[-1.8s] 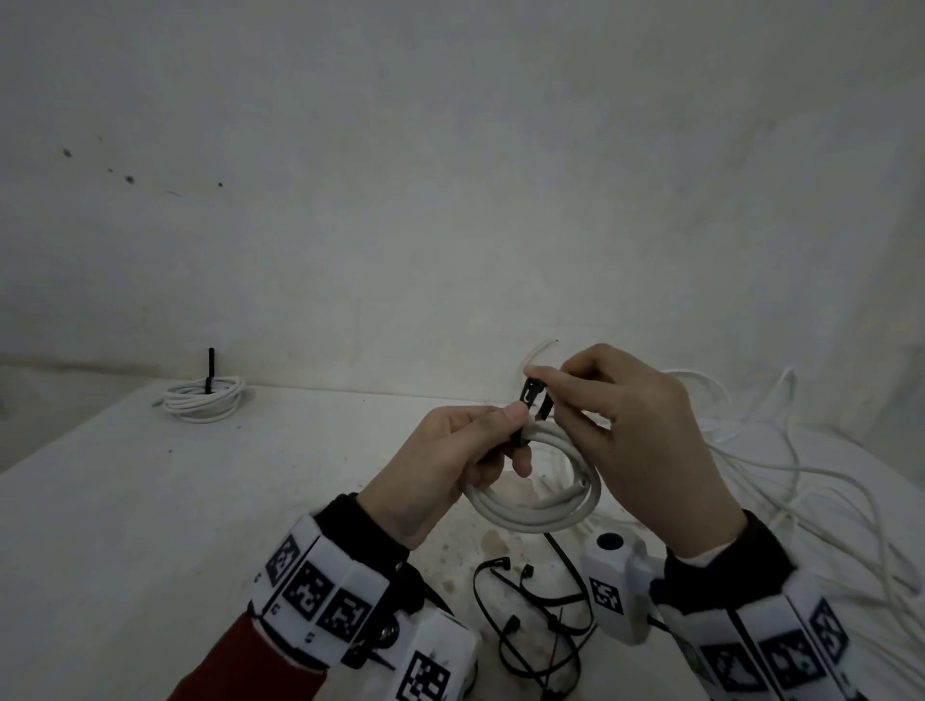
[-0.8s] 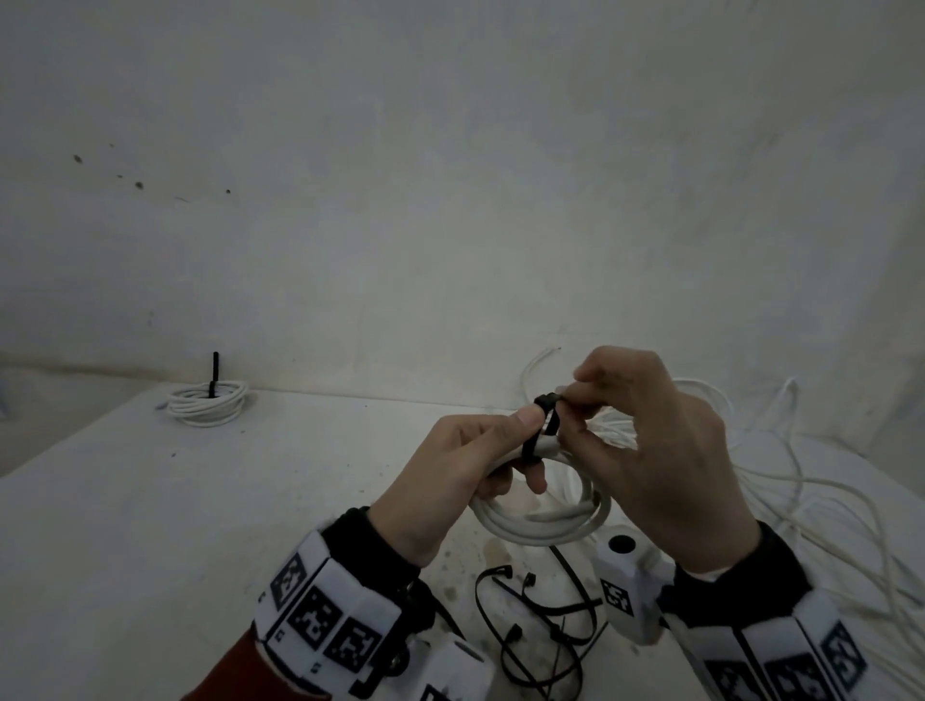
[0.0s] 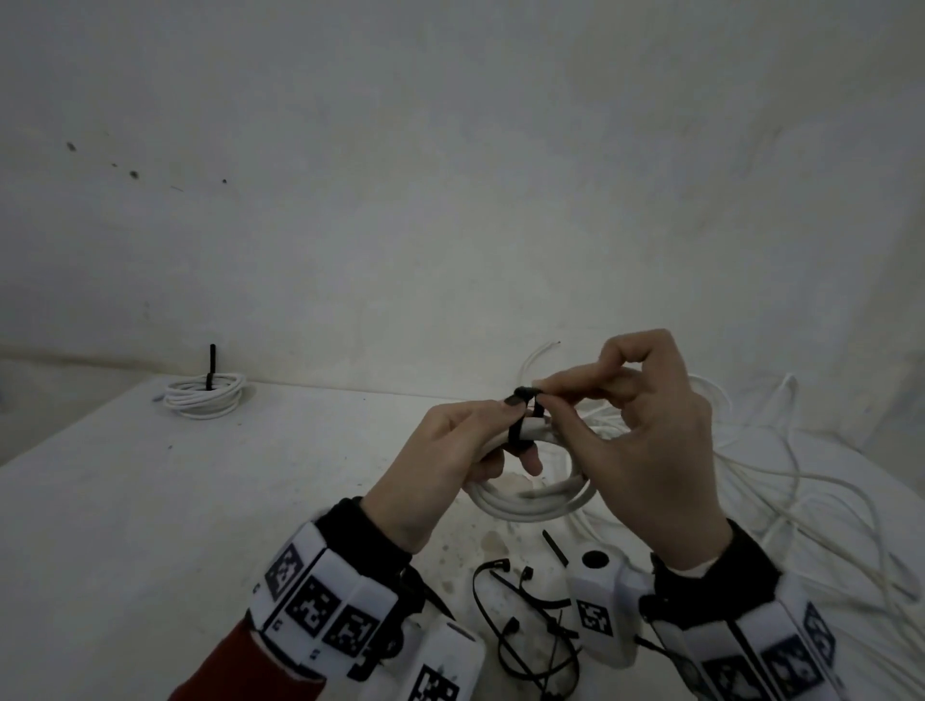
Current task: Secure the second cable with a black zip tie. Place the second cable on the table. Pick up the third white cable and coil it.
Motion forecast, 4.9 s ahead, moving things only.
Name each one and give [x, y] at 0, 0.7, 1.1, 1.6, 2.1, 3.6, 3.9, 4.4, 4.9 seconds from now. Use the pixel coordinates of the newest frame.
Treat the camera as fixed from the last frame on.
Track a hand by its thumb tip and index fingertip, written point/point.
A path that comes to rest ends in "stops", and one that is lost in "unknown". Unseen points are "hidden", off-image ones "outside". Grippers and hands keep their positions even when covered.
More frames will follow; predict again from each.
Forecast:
white cable: [529, 477] [458, 390] [450, 407] [442, 397] [431, 409] hidden [283, 401] stops
black zip tie: [523, 408] [497, 379] [467, 404] [400, 342] [387, 353] [264, 365] stops
left hand: [515, 399]/[541, 440] [497, 390]/[490, 363] [452, 375]/[462, 382] [401, 342]/[424, 359] [392, 403]/[407, 404] [331, 369]/[337, 373] [489, 395]/[488, 405] [654, 550]/[653, 538] [653, 551]/[640, 554]
right hand: [543, 400]/[600, 378] [508, 396]/[496, 442] [465, 432]/[469, 472] [496, 407]/[509, 378] [456, 413]/[451, 416] [374, 386]/[374, 391] [542, 433]/[546, 437] [669, 606]/[703, 591] [676, 557]/[686, 564]

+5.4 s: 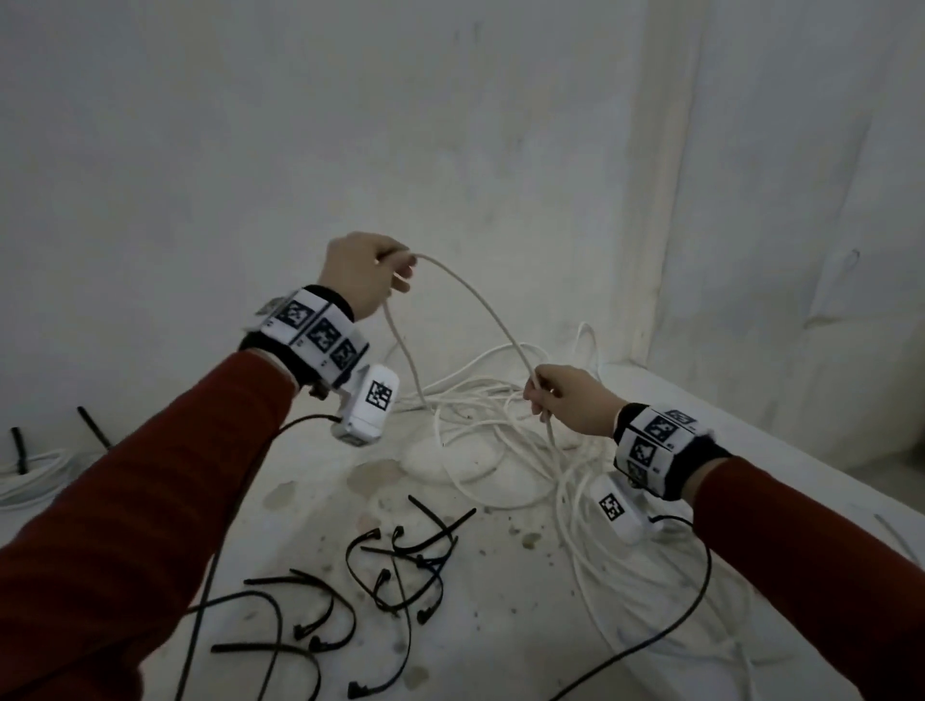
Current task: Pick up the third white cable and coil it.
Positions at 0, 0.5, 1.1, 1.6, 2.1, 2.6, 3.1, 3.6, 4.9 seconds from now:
white cable: [455, 278] [346, 111] [91, 92] outside [103, 168] [281, 269] [326, 399] [292, 331] [386, 262]
left hand: [405, 253]/[414, 266] [293, 129]/[318, 141] outside outside outside [159, 294]/[142, 307] [230, 355]/[229, 373] [127, 261]/[131, 266] [207, 350]/[253, 348]
right hand: [528, 389]/[532, 401] [452, 377]/[433, 341] [344, 312]/[334, 320] [257, 259]/[242, 271] [388, 270]/[359, 269] [512, 137]/[469, 110] [361, 206]/[350, 209] [302, 328]/[329, 349] [368, 209]/[354, 228]

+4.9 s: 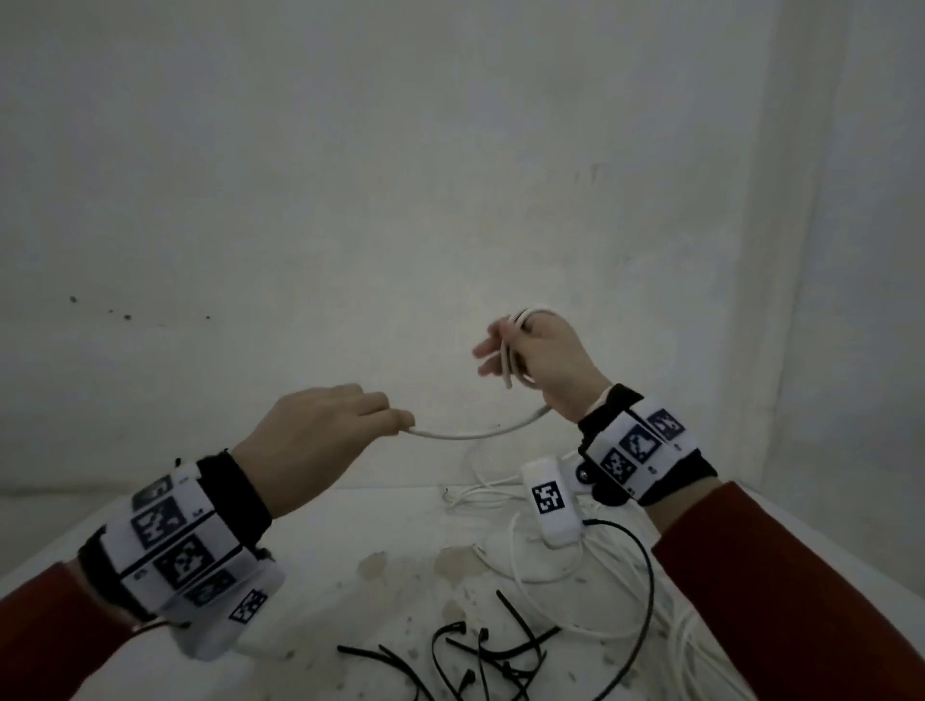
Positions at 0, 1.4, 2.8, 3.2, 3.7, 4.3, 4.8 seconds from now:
white cable: [517, 369] [397, 408] [473, 412] [456, 429] [464, 404] [443, 465] [367, 571]
left hand: [370, 429]/[400, 430] [383, 379]/[390, 397] [376, 399]/[368, 401] [397, 363]/[409, 375] [411, 369]/[451, 399] [419, 419]/[433, 452] [356, 513]/[352, 551]
right hand: [504, 321]/[492, 337] [427, 348]/[440, 410] [460, 411]/[467, 426] [489, 356]/[467, 442] [529, 358]/[486, 391] [470, 408]/[451, 435] [415, 572]/[419, 570]

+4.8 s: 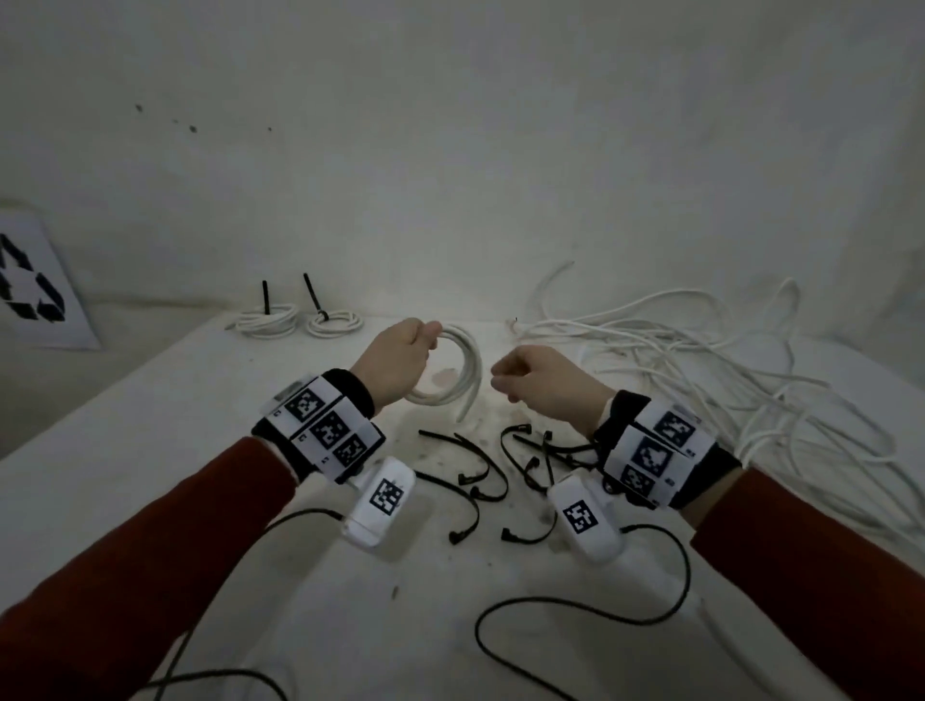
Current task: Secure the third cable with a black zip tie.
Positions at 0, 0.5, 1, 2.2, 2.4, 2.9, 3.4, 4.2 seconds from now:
white cable: [445, 367] [414, 352] [459, 346] [536, 348] [530, 339] [531, 353] [528, 346] [511, 320]
black zip tie: [491, 463] [475, 452] [466, 339] [542, 274] [526, 276] [516, 281] [511, 277] [510, 273]
left hand: [434, 316]/[432, 349] [397, 301]/[403, 336] [443, 292]/[449, 328] [541, 302]/[535, 332] [526, 289]/[520, 335] [517, 291]/[512, 350] [514, 292]/[518, 329] [520, 293]/[509, 306]
right hand: [489, 374]/[492, 375] [484, 482]/[490, 473] [479, 357]/[486, 356] [540, 296]/[541, 289] [531, 303]/[536, 293] [531, 295]/[532, 286] [532, 293]/[531, 282] [553, 286]/[550, 272]

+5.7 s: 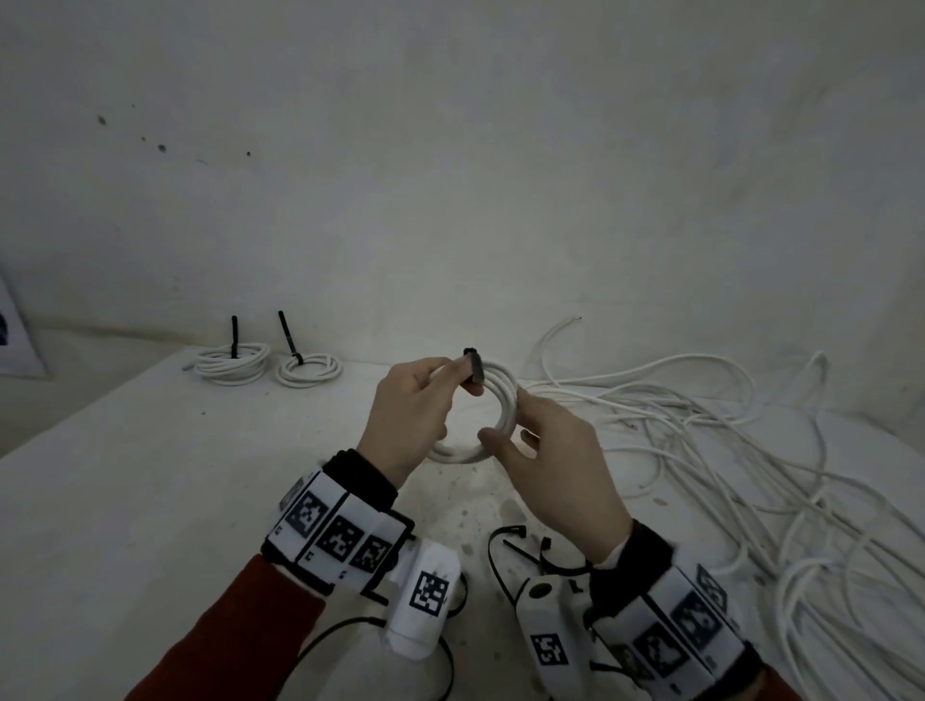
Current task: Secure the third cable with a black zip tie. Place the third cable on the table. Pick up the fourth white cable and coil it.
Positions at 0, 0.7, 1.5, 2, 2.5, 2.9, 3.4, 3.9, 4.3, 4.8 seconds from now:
white cable: [473, 413] [467, 439] [450, 403] [374, 383] [371, 378] [375, 384] stops
black zip tie: [474, 366] [475, 371] [461, 337] [377, 342] [370, 341] stops
white cable: hidden hidden hidden hidden hidden hidden [574, 365] [680, 189] [664, 129] [562, 185]
left hand: [472, 351]/[479, 394] [473, 372]/[463, 397] [413, 390]/[428, 374] [359, 390]/[348, 384] [373, 392]/[349, 375] [386, 366]/[370, 362] [567, 378]/[565, 341] [585, 183]/[597, 205] [553, 123]/[573, 149] [383, 76]/[407, 107]
right hand: [478, 429]/[485, 403] [488, 445]/[495, 453] [477, 413]/[488, 402] [387, 386]/[389, 378] [394, 374]/[388, 370] [431, 361]/[442, 351] [594, 370]/[593, 386] [733, 262]/[733, 301] [678, 327]/[676, 345] [676, 360]/[721, 410]

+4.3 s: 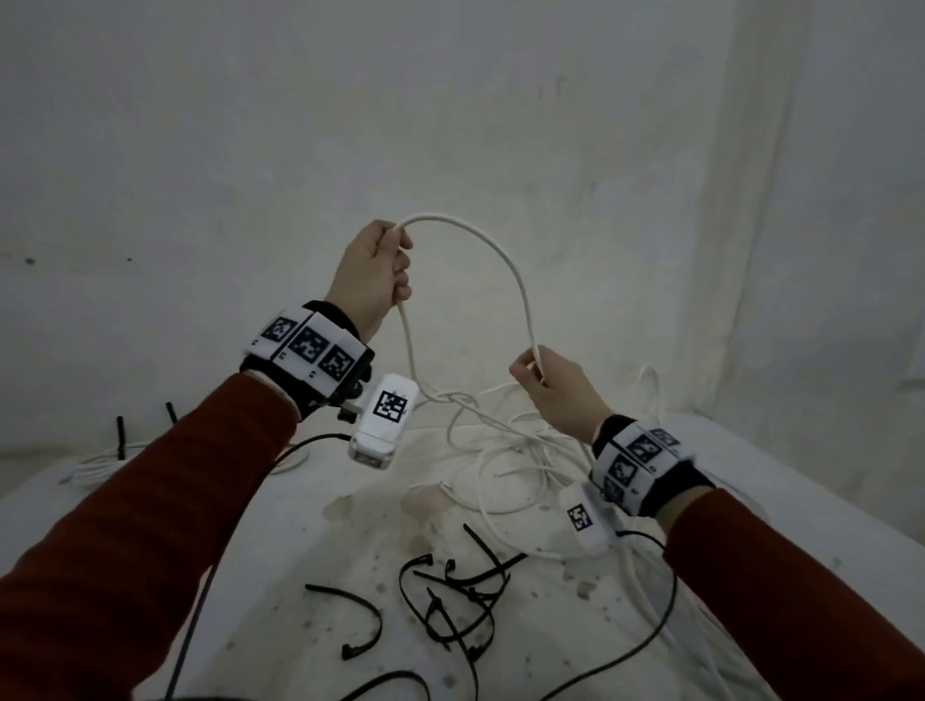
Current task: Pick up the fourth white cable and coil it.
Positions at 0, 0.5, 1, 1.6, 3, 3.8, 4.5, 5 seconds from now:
white cable: [470, 230] [408, 271] [399, 268] [366, 270] [415, 404] [494, 311] [425, 369] [399, 374]
left hand: [392, 231]/[407, 249] [256, 204]/[278, 226] [299, 344]/[286, 341] [269, 250]/[271, 270] [341, 382]/[378, 380] [347, 350]/[376, 352] [384, 402]/[382, 393] [371, 325]/[386, 365]
right hand: [516, 363]/[519, 376] [520, 388]/[557, 419] [516, 263]/[504, 286] [476, 340]/[461, 360] [445, 401]/[440, 445] [544, 304]/[514, 306] [413, 365]/[410, 381] [441, 315]/[434, 380]

